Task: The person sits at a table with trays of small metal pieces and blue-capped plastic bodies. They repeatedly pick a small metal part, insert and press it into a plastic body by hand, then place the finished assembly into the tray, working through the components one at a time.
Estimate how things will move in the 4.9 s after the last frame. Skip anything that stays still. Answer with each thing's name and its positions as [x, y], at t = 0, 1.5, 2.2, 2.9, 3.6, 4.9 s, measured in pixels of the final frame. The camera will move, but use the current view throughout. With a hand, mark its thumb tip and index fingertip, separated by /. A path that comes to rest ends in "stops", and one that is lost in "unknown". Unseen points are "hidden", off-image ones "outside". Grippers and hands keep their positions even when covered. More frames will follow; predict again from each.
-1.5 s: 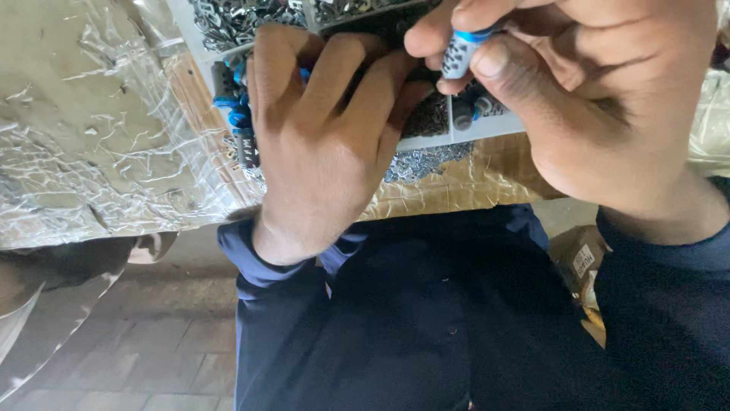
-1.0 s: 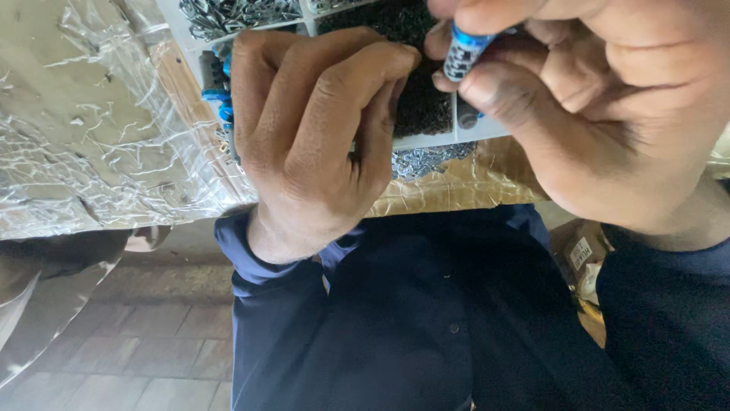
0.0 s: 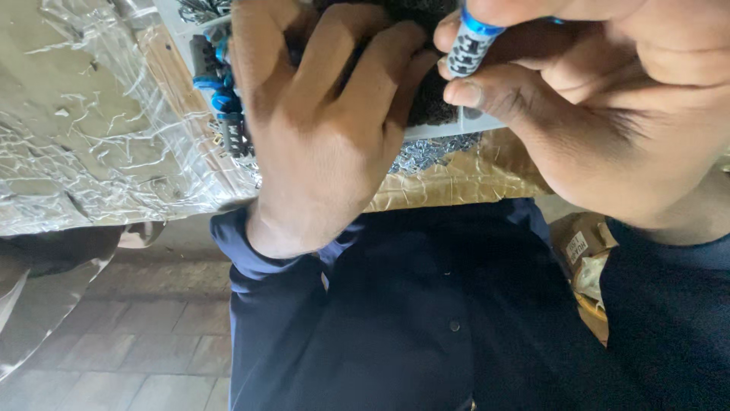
grey lock cylinder with blue cap: [471, 46] [446, 95] [474, 45] [454, 76] [445, 86] [474, 37]
left hand: [423, 59]/[409, 33] [448, 105]/[416, 83] [412, 80]/[401, 58] [426, 97]/[379, 104] [414, 104]/[358, 89] [421, 65]/[401, 49]
right hand: [472, 86]/[482, 19] [468, 109]/[455, 59] [472, 88]/[474, 52] [465, 106]/[468, 49] [464, 115]/[454, 62] [481, 78]/[476, 51]

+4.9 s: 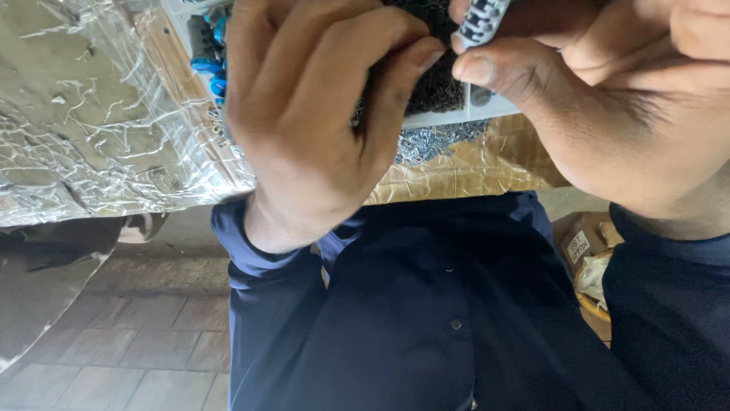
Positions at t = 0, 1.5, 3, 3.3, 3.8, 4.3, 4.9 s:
grey lock cylinder with blue cap: [481, 18] [472, 28] [553, 247] [568, 212] [711, 126] [600, 219] [489, 233]
pair of black-headed keys on a ring: hidden hidden hidden [583, 202] [639, 148] stops
left hand: [425, 48]/[406, 29] [421, 63]/[391, 55] [607, 153]/[647, 140] [570, 227]/[632, 223] [539, 177]/[579, 166] [404, 197]/[415, 194] [407, 206]/[408, 205]
right hand: [488, 61]/[483, 33] [486, 80]/[495, 40] [538, 253]/[570, 232] [555, 224]/[589, 201] [684, 151]/outside [581, 231]/[630, 196] [482, 253]/[499, 218]

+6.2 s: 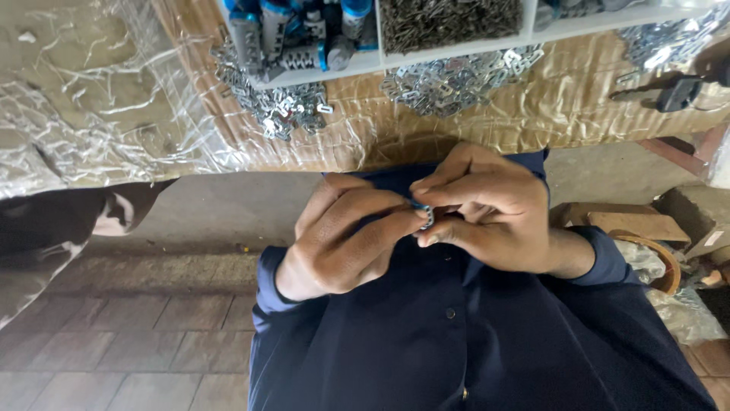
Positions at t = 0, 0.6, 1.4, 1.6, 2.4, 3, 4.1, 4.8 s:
grey lock cylinder with blue cap: [423, 216] [445, 224] [506, 201] [475, 208] [449, 226] [497, 205] [510, 206] [494, 203]
small flat metal wafer: hidden hidden [509, 205] [470, 212] [460, 212] [450, 212] hidden hidden
left hand: [399, 220]/[404, 219] [364, 171]/[349, 142] [493, 195]/[511, 200] [449, 211]/[468, 209] [445, 231]/[449, 221] [463, 209]/[463, 209] [453, 177]/[457, 153] [468, 206]/[474, 204]
right hand: [427, 230]/[421, 195] [450, 240]/[449, 206] [505, 220]/[514, 183] [481, 227]/[483, 194] [453, 242]/[453, 210] [500, 220]/[506, 186] [504, 225]/[512, 191] [496, 219]/[503, 183]

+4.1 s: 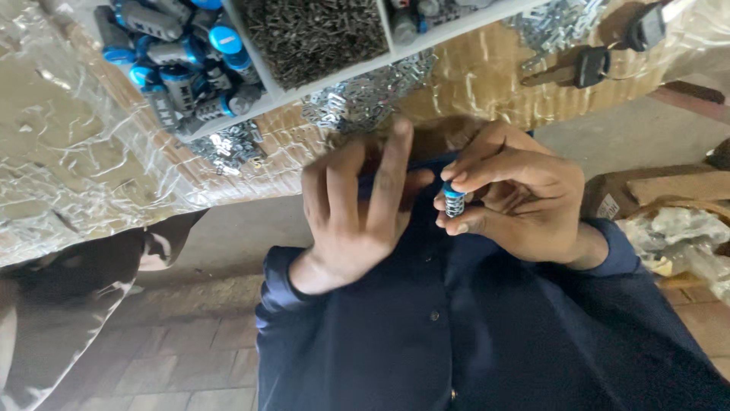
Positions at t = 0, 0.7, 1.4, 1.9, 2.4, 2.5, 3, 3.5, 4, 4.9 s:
grey lock cylinder with blue cap: [454, 200] [437, 199] [401, 214] [411, 214] [415, 223] [424, 215] [423, 222] [413, 207] [448, 202] [520, 187]
left hand: [407, 178]/[399, 156] [412, 206]/[407, 205] [363, 205]/[338, 187] [339, 182]/[282, 147] [342, 189]/[272, 147] [340, 188]/[270, 147] [326, 185]/[304, 161] [392, 209]/[389, 213] [435, 199]/[433, 202] [444, 157]/[451, 150]
right hand: [455, 219]/[450, 186] [445, 215]/[440, 179] [412, 228]/[397, 195] [419, 226]/[406, 193] [424, 240]/[418, 204] [431, 234]/[424, 199] [428, 237]/[419, 206] [423, 226]/[418, 191] [449, 225]/[453, 186] [515, 209]/[530, 170]

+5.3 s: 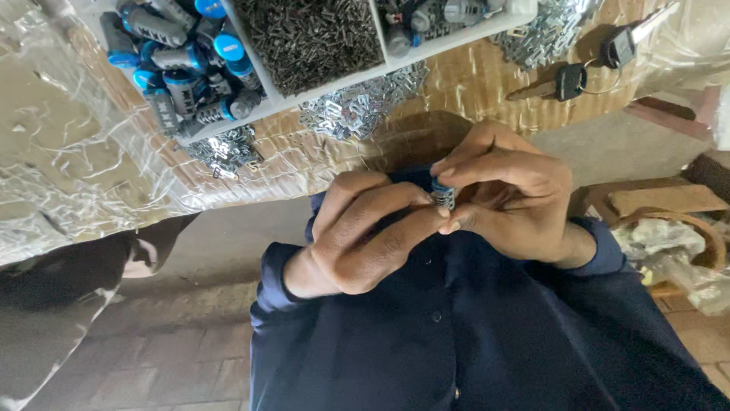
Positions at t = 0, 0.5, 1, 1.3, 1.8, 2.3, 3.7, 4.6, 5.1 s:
grey lock cylinder with blue cap: [444, 195] [382, 231] [384, 225] [412, 217] [405, 206] [406, 226] [421, 233] hidden hidden
pair of black-headed keys on a ring: [594, 70] [594, 70] [594, 70] [594, 70] [594, 70] [594, 70] [367, 248] [155, 178] hidden
left hand: [429, 221]/[430, 216] [372, 254]/[372, 248] [335, 163]/[266, 124] [322, 195]/[311, 182] [394, 229]/[384, 224] [421, 237]/[419, 218] [399, 249]/[373, 237] [348, 206]/[347, 202] outside
right hand: [448, 212]/[444, 178] [395, 244]/[384, 216] [396, 243]/[384, 210] [414, 233]/[409, 200] [414, 227]/[413, 187] [437, 241]/[431, 214] [421, 231]/[421, 218] [482, 88]/[514, 39] outside

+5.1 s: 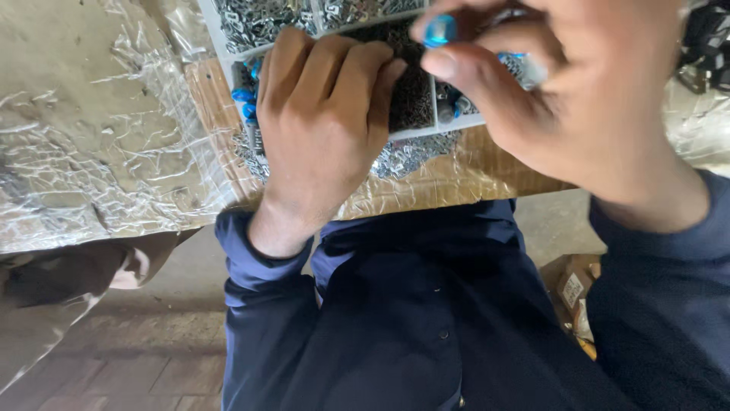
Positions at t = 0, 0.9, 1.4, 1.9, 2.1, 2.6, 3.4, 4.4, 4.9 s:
grey lock cylinder with blue cap: [439, 32] [422, 94] [414, 104] [411, 88] [439, 52] [429, 75] [437, 62] [426, 72] [409, 93]
left hand: [387, 64]/[382, 53] [401, 98]/[376, 78] [393, 110]/[364, 102] [413, 102]/[385, 91] [395, 78]/[394, 62] [388, 92]/[359, 81] [415, 79]/[394, 63] [389, 87]/[375, 75] [405, 94]/[375, 88]
right hand: [448, 55]/[446, 36] [433, 103]/[431, 65] [429, 116]/[425, 82] [427, 105]/[430, 80] [437, 87]/[441, 32] [438, 103]/[442, 43] [436, 79]/[445, 49] [439, 106]/[451, 50] [429, 114]/[427, 73]

